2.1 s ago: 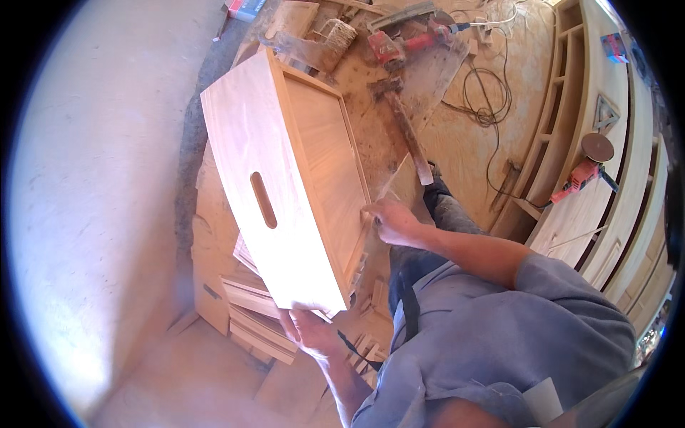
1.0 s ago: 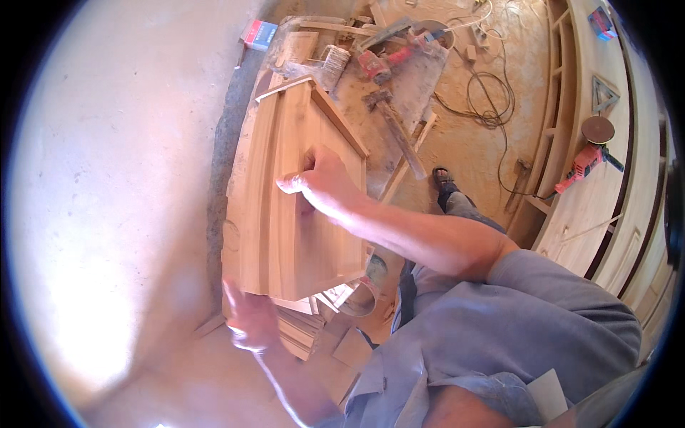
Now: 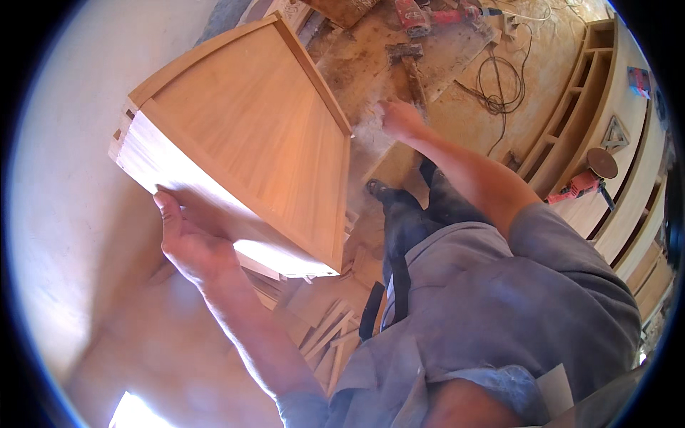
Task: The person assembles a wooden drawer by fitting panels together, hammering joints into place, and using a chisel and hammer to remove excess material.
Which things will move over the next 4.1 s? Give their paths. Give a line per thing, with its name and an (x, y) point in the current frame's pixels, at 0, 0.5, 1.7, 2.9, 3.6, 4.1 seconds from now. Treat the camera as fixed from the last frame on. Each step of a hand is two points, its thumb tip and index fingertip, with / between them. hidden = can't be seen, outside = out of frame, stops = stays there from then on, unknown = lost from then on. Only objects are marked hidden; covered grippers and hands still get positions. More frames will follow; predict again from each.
wooden drawer: (241, 150) (231, 151) (225, 132) (286, 158) (291, 157) (289, 144)
small wood shim: hidden hidden hidden hidden (406, 112) (389, 144)
left hand: (156, 198)/(173, 177) (166, 211)/(183, 188) (164, 213)/(185, 192) (275, 253)/(272, 218) (246, 180)/(250, 166) (237, 155)/(254, 150)
right hand: (388, 121)/(382, 112) (372, 119)/(370, 115) (349, 130)/(346, 135) (390, 147)/(388, 150) (410, 115)/(404, 114) (398, 118)/(396, 115)

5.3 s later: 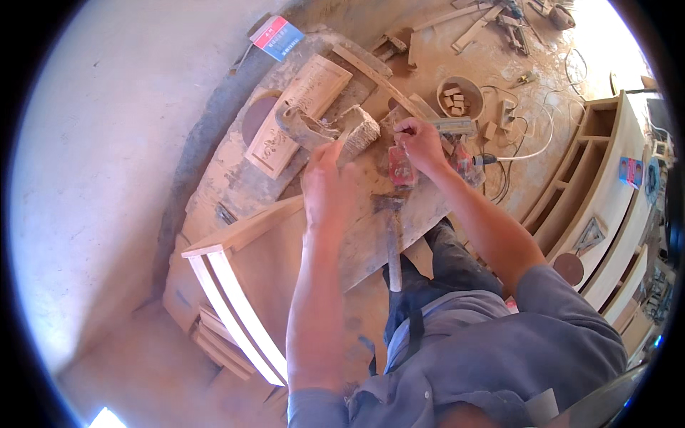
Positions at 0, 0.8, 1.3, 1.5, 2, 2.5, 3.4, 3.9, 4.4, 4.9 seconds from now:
wooden drawer: (257, 284) (257, 284) (257, 284) (257, 284) (257, 284) (257, 284) (282, 311) (278, 309) (274, 303) (277, 302)
wooden-handled hammer: (392, 238) (392, 238) (392, 238) (392, 238) (392, 238) (392, 238) (392, 238) (392, 238) (394, 227) (363, 284)
flat wooden glue spreader stick: (345, 134) (326, 128) (325, 132) (331, 133) (337, 132) (338, 136) hidden hidden hidden hidden
small wood shim: (399, 131) (368, 95) (361, 102) (366, 103) (374, 101) (385, 120) (322, 274) (315, 260) (319, 272) (319, 272)
left hand: (346, 161)/(334, 142) (295, 147)/(292, 148) (292, 155)/(286, 157) (290, 159)/(285, 162) (302, 160)/(299, 162) (333, 153)/(310, 138) (244, 265)/(220, 227) (237, 270)/(221, 230) (234, 274)/(212, 234) (239, 279)/(218, 234)
right hand: (398, 133)/(395, 129) (370, 112)/(369, 110) (361, 120)/(366, 117) (369, 118)/(372, 115) (373, 119)/(378, 117) (386, 131)/(382, 127) (339, 248)/(342, 244) (328, 245)/(330, 238) (398, 242)/(411, 231) (358, 292)/(368, 283)

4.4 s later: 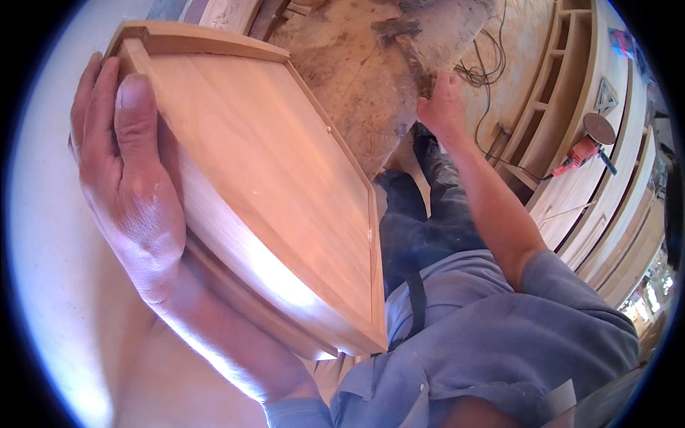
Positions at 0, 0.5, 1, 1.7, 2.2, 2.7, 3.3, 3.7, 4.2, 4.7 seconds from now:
wooden-handled hammer: (415, 66) (402, 146) (379, 164) (376, 166) (377, 163) (376, 167) (373, 170) (371, 169) (377, 166) (374, 172)
left hand: (136, 76)/(114, 56) (145, 79)/(123, 45) (146, 71)/(120, 46) (141, 62)/(127, 37) (151, 77)/(124, 42) (142, 77)/(117, 48) (130, 90)/(109, 60) (127, 77)/(108, 53) (137, 77)/(119, 52) unknown
right hand: (423, 94)/(436, 73) (396, 168)/(404, 153) (384, 191)/(394, 171) (381, 191)/(391, 172) (381, 192)/(389, 173) (383, 194)/(391, 175) (380, 198)/(385, 178) (380, 197)/(387, 179) (381, 194)/(387, 173) (383, 192)/(386, 174)

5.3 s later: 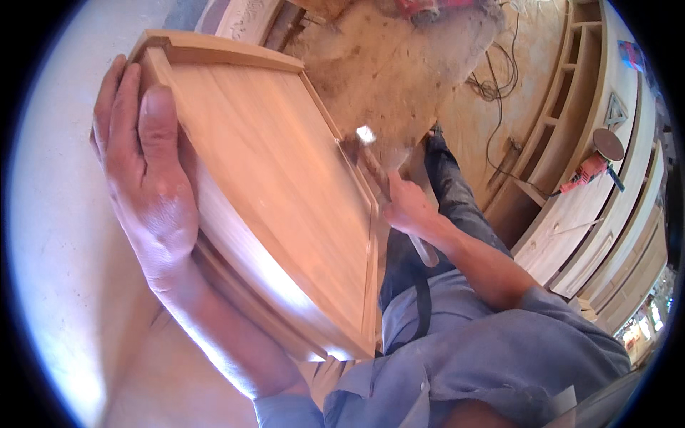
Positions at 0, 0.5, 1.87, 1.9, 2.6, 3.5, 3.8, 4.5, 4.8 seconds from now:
wooden drawer: (268, 195) (271, 200) (269, 186) (267, 173) (248, 167) (247, 182) (270, 170) (279, 149) (284, 141)
wooden-handled hammer: (383, 182) (402, 97) stops
left hand: (153, 93)/(138, 60) (171, 111)/(141, 92) (269, 324)/(268, 297) (260, 318)/(264, 291) (231, 333)/(243, 290) (166, 225)/(190, 194) (196, 184)/(215, 163) (193, 130)/(181, 120) (223, 60)/(166, 50)
right hand: (390, 204)/(393, 186) (402, 112)/(404, 97) (377, 242)/(377, 227) (374, 247)/(375, 230) (197, 163)/(246, 166) (301, 274)/(295, 214) (321, 239)/(324, 200) (487, 193)/(485, 183) (503, 250)/(501, 246)

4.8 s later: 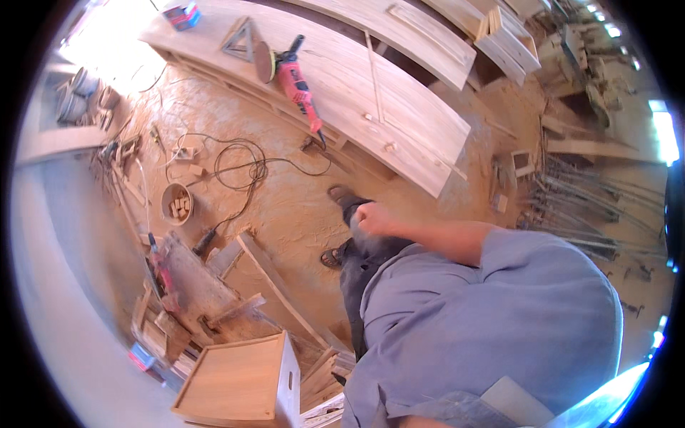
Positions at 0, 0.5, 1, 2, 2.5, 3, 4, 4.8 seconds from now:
long thin wood strip: (374, 75) (374, 75) (362, 75) (388, 125) (446, 143) (370, 118) stops
short wood sliver: hidden hidden hidden hidden (298, 216) (292, 236) (275, 298) (255, 337)
left hand: (198, 404)/(191, 415) (257, 307)/(224, 303) (356, 250)/(338, 232) (356, 232)/(359, 245) (317, 220)/(321, 230) (317, 175)/(327, 171) (267, 300)/(273, 300) (259, 348)/(252, 347)
right hand: (362, 224)/(361, 223) (392, 144)/(394, 146) (369, 122)/(379, 112) (397, 105)/(395, 106) (417, 158)/(418, 150) (349, 147)/(338, 141) (279, 282)/(277, 284) (262, 336)/(258, 330)

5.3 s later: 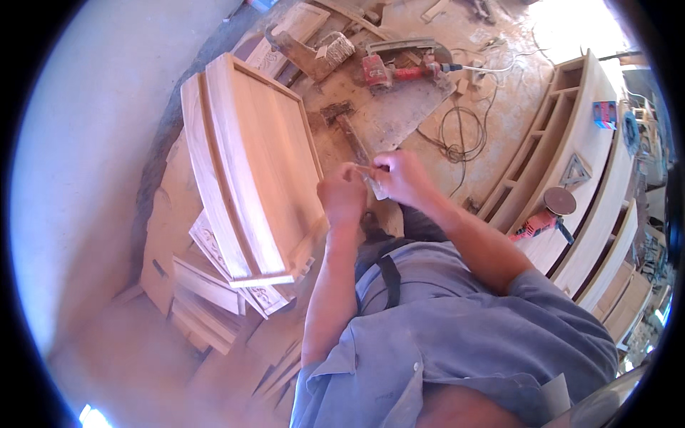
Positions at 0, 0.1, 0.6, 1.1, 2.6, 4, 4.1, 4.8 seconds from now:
flat wooden glue spreader stick: (324, 49) (324, 49) (324, 49) (321, 45) (305, 47) (315, 40) stops
short wood sliver: (365, 168) (344, 158) (351, 150) (383, 74) (330, 49) (337, 45) (343, 44) (344, 53)
left hand: (351, 168)/(352, 168) (341, 162)/(344, 157) (344, 152)/(330, 148) (333, 58)/(321, 48) (286, 70)/(296, 74) (305, 58)/(317, 63) (303, 59)/(316, 65) (312, 48)/(299, 51)
right hand: (375, 172)/(375, 172) (378, 146)/(376, 144) (364, 149)/(357, 144) (384, 71)/(385, 74) (335, 51)/(336, 53) (339, 47)/(341, 49) (345, 42)/(348, 45) (352, 56)/(352, 58)

